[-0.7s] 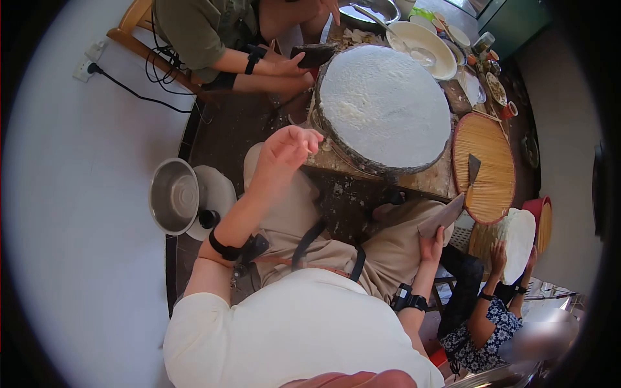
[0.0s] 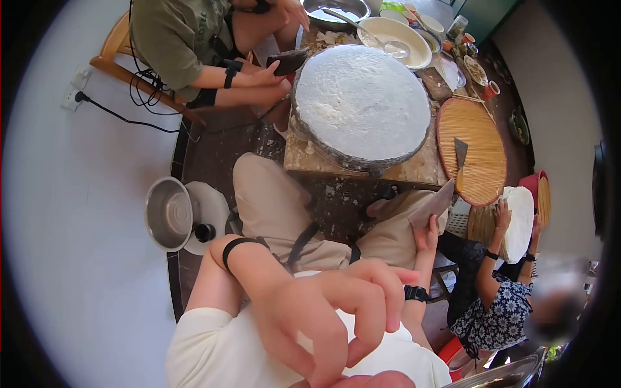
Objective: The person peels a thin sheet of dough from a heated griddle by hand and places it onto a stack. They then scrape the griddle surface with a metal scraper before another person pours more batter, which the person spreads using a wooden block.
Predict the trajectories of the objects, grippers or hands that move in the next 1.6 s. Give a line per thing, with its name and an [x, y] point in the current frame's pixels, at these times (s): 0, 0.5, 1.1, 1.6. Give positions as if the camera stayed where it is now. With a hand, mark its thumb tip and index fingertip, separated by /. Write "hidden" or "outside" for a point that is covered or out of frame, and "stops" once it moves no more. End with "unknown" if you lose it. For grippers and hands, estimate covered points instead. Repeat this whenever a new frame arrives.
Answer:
left hand: [335, 383]/[316, 380] [279, 182]/[283, 164] [263, 178]/[256, 162] [262, 178]/[255, 162]

